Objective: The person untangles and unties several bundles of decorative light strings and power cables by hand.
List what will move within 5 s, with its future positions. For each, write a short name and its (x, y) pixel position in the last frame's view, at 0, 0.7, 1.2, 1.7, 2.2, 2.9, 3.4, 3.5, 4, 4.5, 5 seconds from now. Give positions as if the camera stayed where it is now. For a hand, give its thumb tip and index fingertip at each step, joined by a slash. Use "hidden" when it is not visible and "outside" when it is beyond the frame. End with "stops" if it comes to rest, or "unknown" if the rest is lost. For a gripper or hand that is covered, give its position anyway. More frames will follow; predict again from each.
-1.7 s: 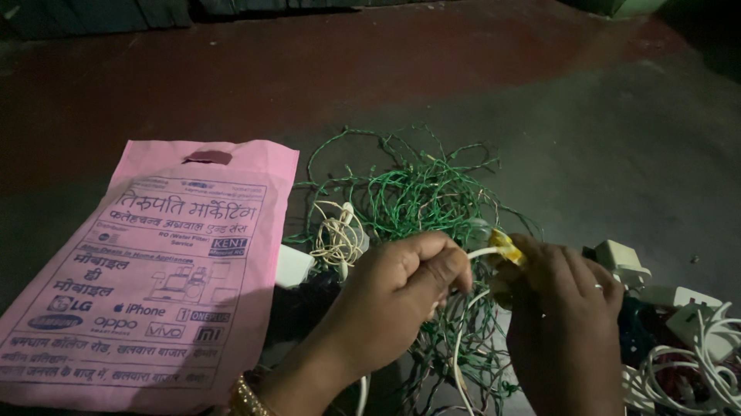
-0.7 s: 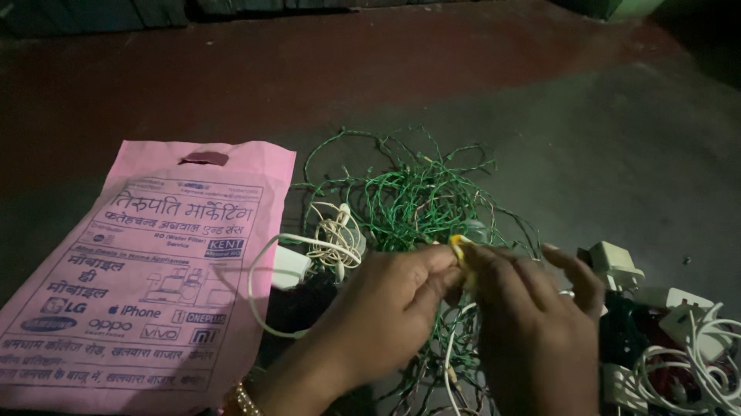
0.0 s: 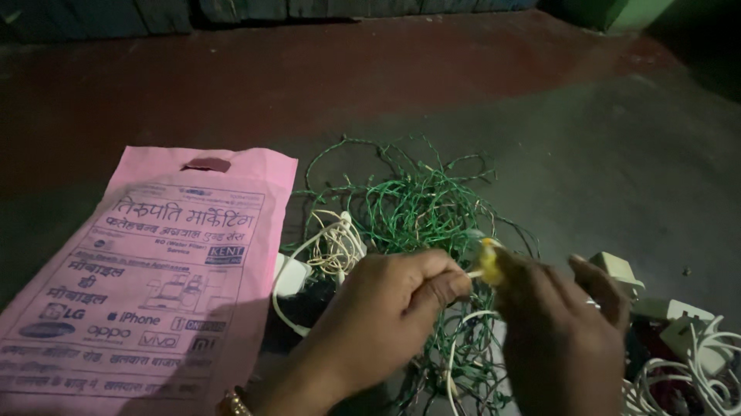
white charging cable: (474, 275) (478, 267) (477, 271) (473, 275) (476, 263) (458, 332) (448, 350) (445, 370) (447, 372) (446, 377) (509, 294)
yellow and cream cloth rag: (491, 263) (520, 264) (510, 266) (482, 264) (503, 278) (469, 279) (478, 287) (482, 310) (488, 323) (479, 326) (534, 306)
left hand: (460, 284)/(449, 305) (450, 272)/(444, 284) (453, 277)/(448, 290) (459, 283)/(452, 295) (449, 272)/(440, 285) (462, 284)/(460, 295) (468, 293)/(487, 289) (474, 290)/(480, 296) (485, 308)/(485, 317) (479, 314)/(493, 329) (476, 295)/(475, 319)
right hand: (503, 290)/(497, 262) (521, 295)/(531, 256) (510, 295)/(515, 251) (494, 287)/(490, 261) (530, 293)/(523, 268) (496, 300)/(482, 269) (492, 294)/(490, 265) (502, 282)/(508, 267) (512, 280)/(517, 282) (499, 280)/(504, 289) (570, 255)/(575, 261)

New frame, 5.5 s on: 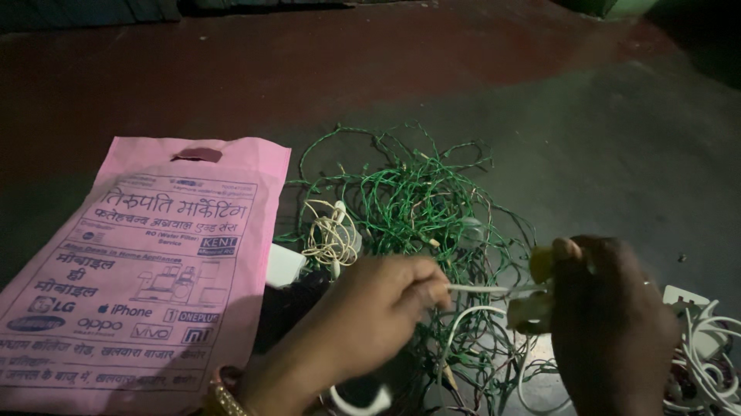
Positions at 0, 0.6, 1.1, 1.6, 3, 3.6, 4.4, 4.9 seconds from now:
white charging cable: (480, 289) (496, 268) (511, 291) (505, 296) (496, 304) (507, 291) (482, 248) (434, 291)
yellow and cream cloth rag: (535, 295) (526, 296) (526, 302) (515, 300) (485, 285) (525, 292) (503, 298) (528, 291)
left hand: (446, 290)/(447, 301) (463, 275)/(463, 298) (482, 301)/(479, 319) (482, 302)/(479, 317) (473, 317)/(480, 292) (477, 273)/(483, 281) (443, 235)/(454, 240) (391, 207)/(421, 217)
right hand: (558, 252)/(569, 249) (558, 247)/(557, 253) (561, 243)/(560, 252) (549, 247)/(554, 249) (490, 276)/(518, 257) (566, 245)/(566, 248) (551, 249)/(527, 257) (548, 269)/(534, 275)

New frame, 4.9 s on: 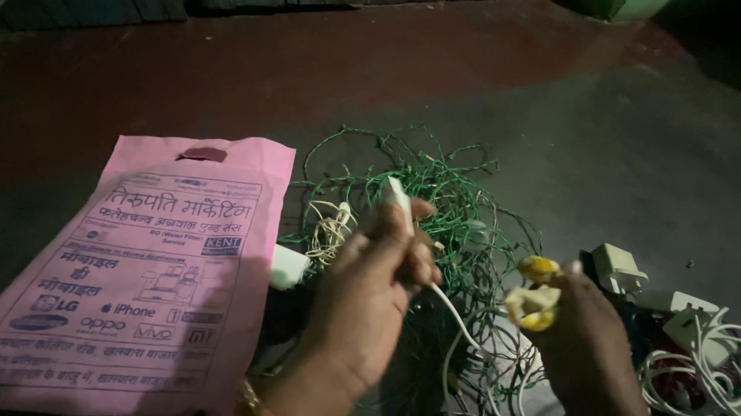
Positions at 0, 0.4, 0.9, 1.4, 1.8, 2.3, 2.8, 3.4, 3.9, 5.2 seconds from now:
white charging cable: (440, 296) (494, 286) (496, 282) (500, 285) (451, 241) (398, 294) (415, 288) (508, 371) hidden hidden
yellow and cream cloth rag: (535, 296) (554, 261) (498, 268) (518, 270) (481, 281) (470, 288) (486, 285) outside stops
left hand: (398, 210)/(427, 220) (482, 295)/(493, 307) (483, 293)/(491, 307) (490, 287)/(483, 312) (445, 245)/(463, 273) (392, 222)/(407, 218) (413, 222)/(411, 214) (415, 397)/(420, 374) unknown
right hand: (555, 274)/(540, 280) (567, 260)/(559, 241) (527, 260)/(510, 263) (548, 254)/(517, 252) (492, 275)/(453, 280) (478, 290)/(475, 277) (461, 289)/(484, 269) (616, 402)/(589, 396) unknown

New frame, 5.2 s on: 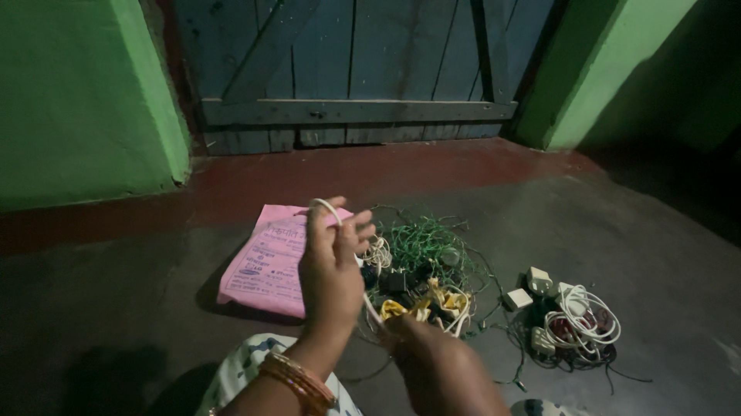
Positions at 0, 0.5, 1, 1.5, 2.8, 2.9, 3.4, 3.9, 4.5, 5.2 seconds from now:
white charging cable: (353, 260) (418, 315) (438, 299) (393, 195) (425, 228) (421, 224) (450, 214) (444, 235) (450, 254) (447, 290)
yellow and cream cloth rag: (426, 305) (426, 305) (426, 305) (426, 305) (426, 305) (433, 347) (471, 312) (465, 302) (446, 329) (444, 336)
left hand: (350, 221)/(351, 202) (411, 301)/(422, 315) (420, 306)/(440, 336) (421, 201)/(407, 156) (386, 203)/(426, 223) (376, 190)/(419, 208) (393, 216)/(429, 227) (397, 234)/(426, 243) (417, 273)/(434, 287) (439, 301)/(436, 304)
right hand: (393, 347)/(390, 328) (436, 324)/(436, 314) (461, 298)/(448, 293) (394, 331)/(384, 311) (447, 305)/(435, 304) (456, 300)/(446, 307) (516, 292)/(513, 277) (517, 284)/(509, 278) (518, 278)/(523, 271) (491, 289)/(494, 275)

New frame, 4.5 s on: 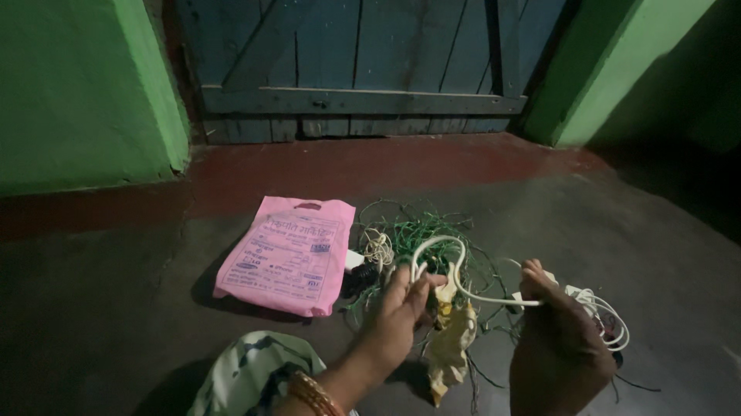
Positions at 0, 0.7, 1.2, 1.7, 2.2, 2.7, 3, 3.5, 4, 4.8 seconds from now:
white charging cable: (455, 257) (450, 293) (455, 267) (443, 264) (440, 289) (454, 312) (461, 312) (465, 297) (414, 226) (417, 319)
yellow and cream cloth rag: (449, 339) (450, 343) (438, 331) (446, 342) (464, 357) stops
left hand: (419, 275)/(436, 290) (441, 303)/(438, 305) (426, 282)/(431, 290) (411, 274)/(417, 278) (423, 294)/(416, 294) (441, 328)/(432, 332) (434, 309)/(433, 338) (446, 276)/(451, 302) (437, 227)/(441, 213) (432, 344)/(419, 349)
right hand: (527, 285)/(533, 278) (497, 294)/(501, 279) (495, 310)/(566, 291) (460, 323)/(459, 322) (443, 317)/(483, 288) (508, 311)/(502, 310) (508, 306)/(508, 307) (492, 299)/(482, 312) (418, 336)/(405, 321) (543, 301)/(518, 327)

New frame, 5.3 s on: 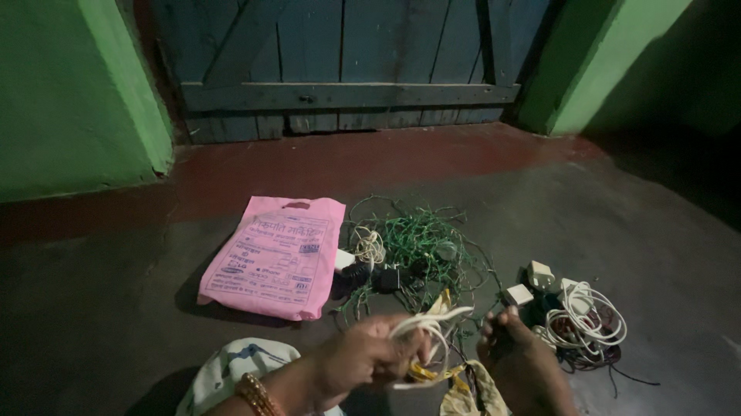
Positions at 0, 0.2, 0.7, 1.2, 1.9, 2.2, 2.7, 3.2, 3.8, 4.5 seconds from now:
white charging cable: (430, 335) (427, 335) (399, 276) (376, 293) (410, 338) (406, 352) (411, 351) (423, 330) (447, 327) (468, 308)
left hand: (420, 340)/(421, 364) (419, 331)/(419, 363) (371, 251)/(381, 278) (363, 271)/(374, 283) (392, 308)/(417, 364) (412, 378)/(414, 372) (417, 360)/(433, 355) (422, 330)/(430, 334) (448, 330)/(448, 326) (465, 300)/(478, 298)
right hand: (512, 309)/(497, 319) (468, 317)/(476, 293) (433, 328)/(435, 315) (386, 356)/(376, 354) (424, 344)/(424, 335) (429, 335)/(427, 335) (441, 318)/(453, 304) (453, 338)/(459, 286) (465, 333)/(476, 306) (482, 317)/(489, 306)

